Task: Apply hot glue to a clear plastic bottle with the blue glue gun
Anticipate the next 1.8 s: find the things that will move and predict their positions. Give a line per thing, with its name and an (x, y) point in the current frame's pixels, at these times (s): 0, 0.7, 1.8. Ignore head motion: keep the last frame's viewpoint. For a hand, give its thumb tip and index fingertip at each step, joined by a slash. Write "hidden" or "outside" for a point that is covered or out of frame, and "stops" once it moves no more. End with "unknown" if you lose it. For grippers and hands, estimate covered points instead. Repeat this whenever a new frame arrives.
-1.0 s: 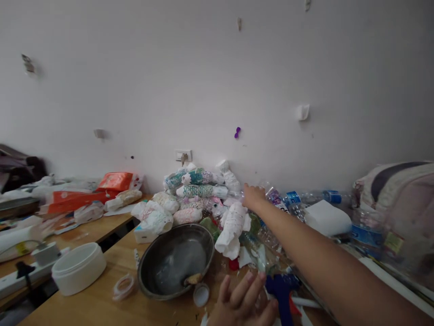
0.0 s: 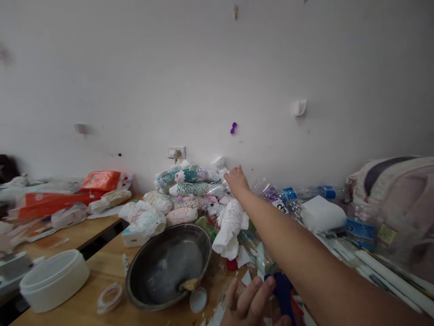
left hand: (283, 315)/(287, 308) (296, 322)/(292, 316) (287, 307)/(298, 316)

